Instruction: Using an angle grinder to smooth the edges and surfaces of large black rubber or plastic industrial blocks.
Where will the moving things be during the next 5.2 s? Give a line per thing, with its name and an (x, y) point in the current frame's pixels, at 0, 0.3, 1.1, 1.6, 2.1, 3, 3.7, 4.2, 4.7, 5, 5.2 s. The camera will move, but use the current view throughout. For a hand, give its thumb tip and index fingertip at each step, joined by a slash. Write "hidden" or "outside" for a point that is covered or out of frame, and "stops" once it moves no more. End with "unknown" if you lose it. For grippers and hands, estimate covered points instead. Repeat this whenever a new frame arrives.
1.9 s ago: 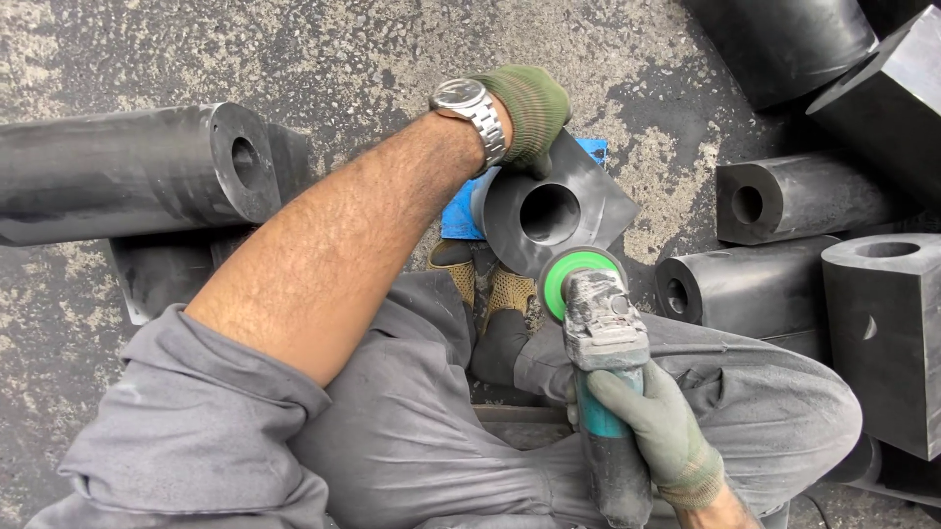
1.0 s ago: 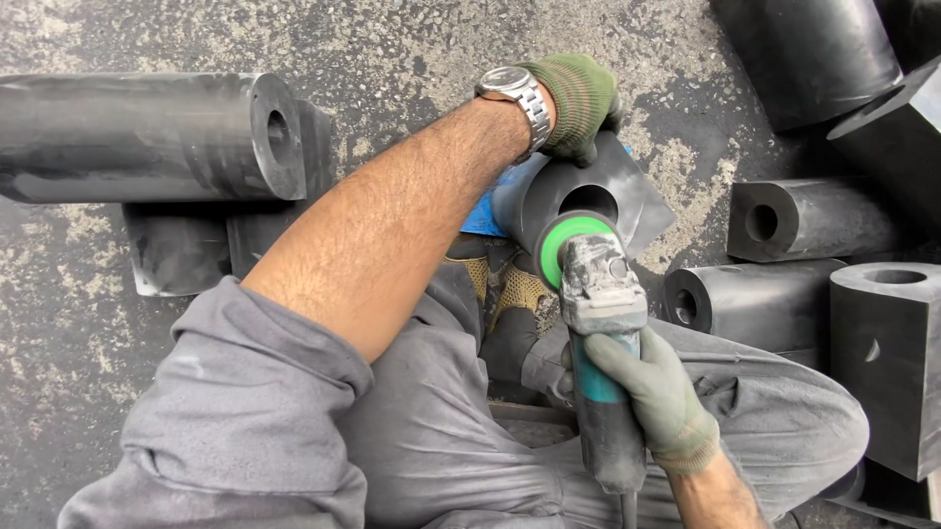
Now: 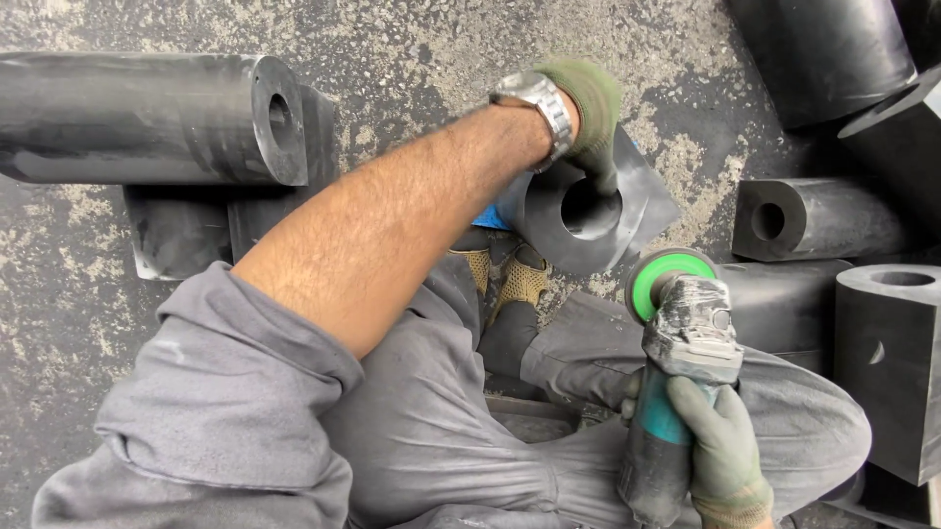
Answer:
teal angle grinder with green disc: (681, 382) (635, 388) (623, 366) (611, 359) (623, 366) (663, 366) (651, 355) (650, 345) (665, 314) (649, 336) (656, 331)
left hand: (597, 193)/(574, 142) (568, 196)/(582, 126) (578, 207)/(620, 133) (571, 196)/(586, 146) (548, 199)/(566, 147) (571, 189)/(584, 131) (576, 185)/(583, 136) (570, 187)/(574, 147) (562, 187)/(580, 138) (560, 181)/(590, 126) (559, 180)/(587, 132)
right hand: (678, 381)/(646, 380) (627, 391)/(602, 386) (613, 365)/(599, 357) (599, 363)/(583, 351) (610, 370)/(593, 358) (662, 363)/(634, 352) (651, 355)/(619, 356) (648, 344)/(617, 345) (660, 309)/(631, 306) (652, 334)/(622, 328) (656, 326)/(623, 327)

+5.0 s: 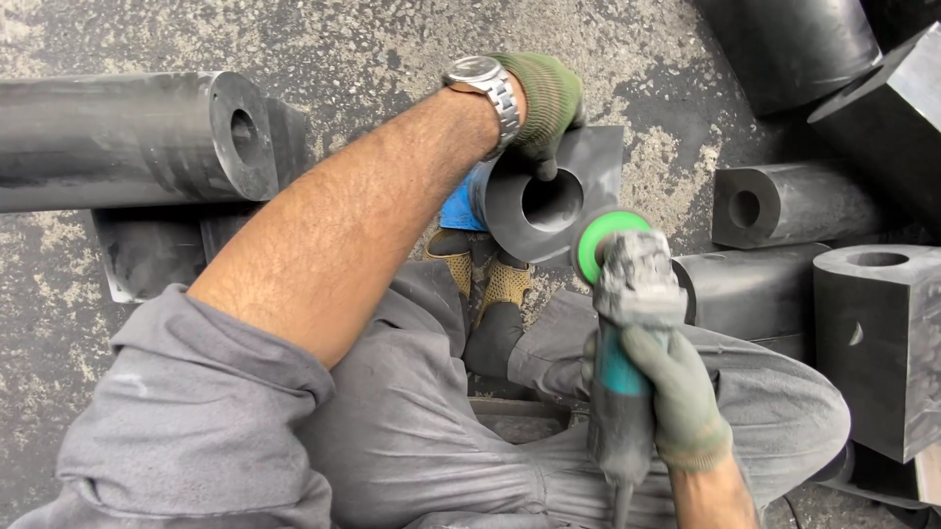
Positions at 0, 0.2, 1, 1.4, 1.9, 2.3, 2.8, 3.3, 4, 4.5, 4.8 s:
teal angle grinder with green disc: (632, 334) (640, 328) (629, 354) (646, 399) (622, 356) (632, 306) (630, 372) (606, 363) (641, 360) (639, 359) (599, 359)
right hand: (635, 332)/(606, 327) (639, 324)/(607, 325) (632, 353)/(596, 354) (651, 399)/(616, 380) (623, 355)/(589, 358) (633, 302)/(605, 297) (629, 372)/(598, 367) (599, 364)/(578, 350) (638, 356)/(605, 359) (637, 356)/(607, 354) (587, 358)/(573, 352)

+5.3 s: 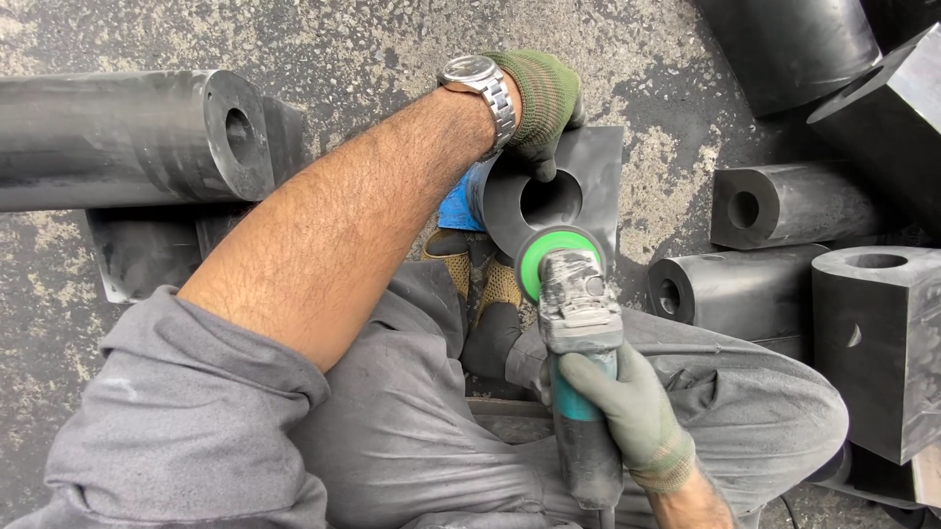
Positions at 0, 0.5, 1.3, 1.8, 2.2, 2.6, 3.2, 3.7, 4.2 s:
teal angle grinder with green disc: (582, 357) (579, 351) (624, 364) (762, 382) (799, 434) (643, 368) (623, 350) (611, 347) (632, 345)
left hand: (537, 180)/(561, 125) (544, 185)/(566, 121) (551, 180)/(557, 129) (612, 203)/(617, 116) (682, 377)/(656, 363) (631, 453)/(592, 375) (617, 434)/(592, 390) (605, 435)/(588, 380) (625, 429)/(602, 389)
right hand: (571, 359)/(560, 352) (565, 355)/(551, 347) (621, 360)/(597, 348) (796, 403)/(737, 366) (834, 452)/(757, 393) (637, 386)/(623, 351) (618, 374)/(610, 348) (604, 372)/(606, 348) (624, 374)/(625, 349)

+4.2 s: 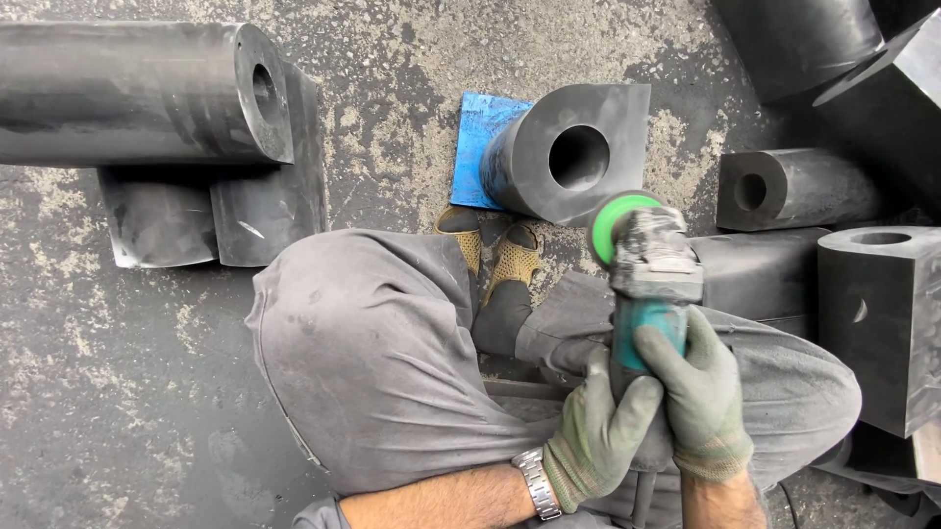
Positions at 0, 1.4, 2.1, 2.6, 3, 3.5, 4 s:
teal angle grinder with green disc: (653, 306) (684, 320) (654, 312) (645, 314) (632, 311) (612, 295) (698, 347)
left hand: (651, 381)/(619, 352) (670, 379)/(640, 376) (655, 370)/(639, 355) (653, 373)/(636, 334) (639, 368)/(624, 330) (621, 347)/(613, 320) (658, 332)/(630, 273)
right hand: (646, 332)/(644, 311) (672, 320)/(666, 301) (638, 318)/(639, 297) (630, 325)/(633, 300) (613, 324)/(617, 289) (594, 304)/(596, 275) (697, 344)/(685, 316)

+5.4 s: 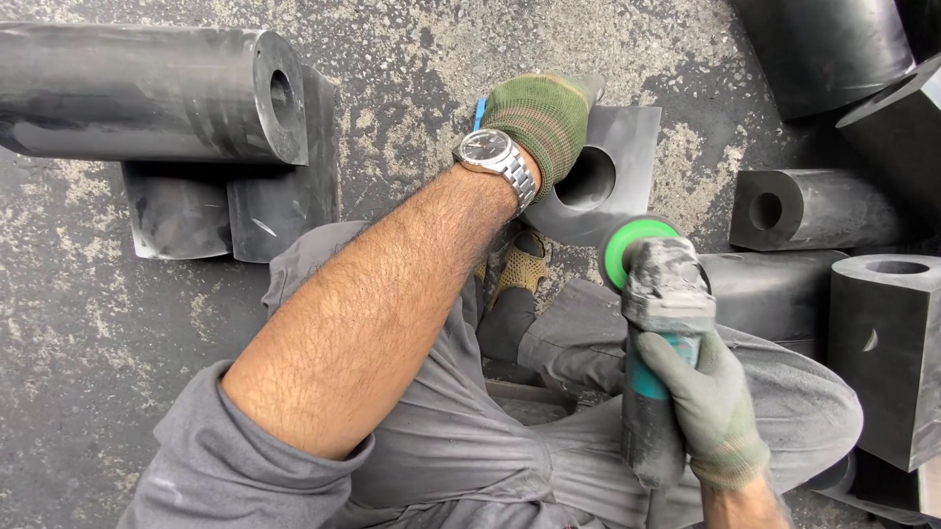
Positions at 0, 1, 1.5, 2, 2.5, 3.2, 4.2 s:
teal angle grinder with green disc: (665, 338) (681, 339) (678, 328) (766, 348) (785, 382) (784, 376) (773, 381)
black D-shaped rubber block with bore: (579, 176) (575, 176) (574, 178) (612, 149) (614, 174) (610, 167) (544, 173)
left hand: (573, 117)/(581, 92) (571, 118)/(579, 95) (553, 115)/(557, 97) (676, 254)/(692, 157) (681, 187)/(705, 117) (707, 159)/(713, 58) (549, 231)/(509, 190)
right hand: (649, 338)/(646, 316) (665, 338)/(665, 314) (663, 330)/(658, 312) (796, 344)/(757, 318) (805, 375)/(765, 356) (800, 369)/(766, 345) (784, 371)/(756, 352)

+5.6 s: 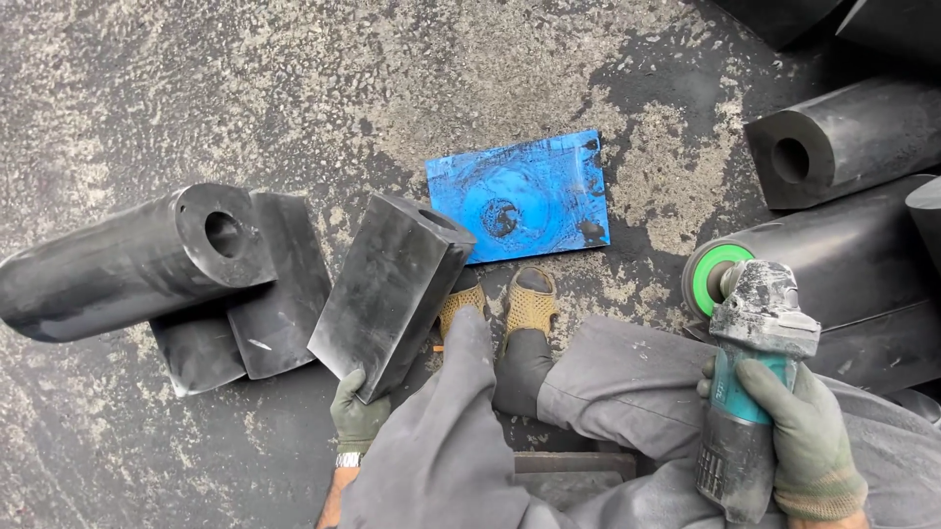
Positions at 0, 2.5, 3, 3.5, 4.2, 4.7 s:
teal angle grinder with green disc: (754, 367) hidden hidden (747, 302) (792, 430) outside
black D-shaped rubber block with bore: (391, 294) (103, 436) (149, 402) (130, 402) (103, 515) (103, 515)
left hand: (376, 381)/(377, 370) outside/(36, 469) outside/(32, 420) (156, 441)/(180, 382) (388, 488)/(357, 378) outside

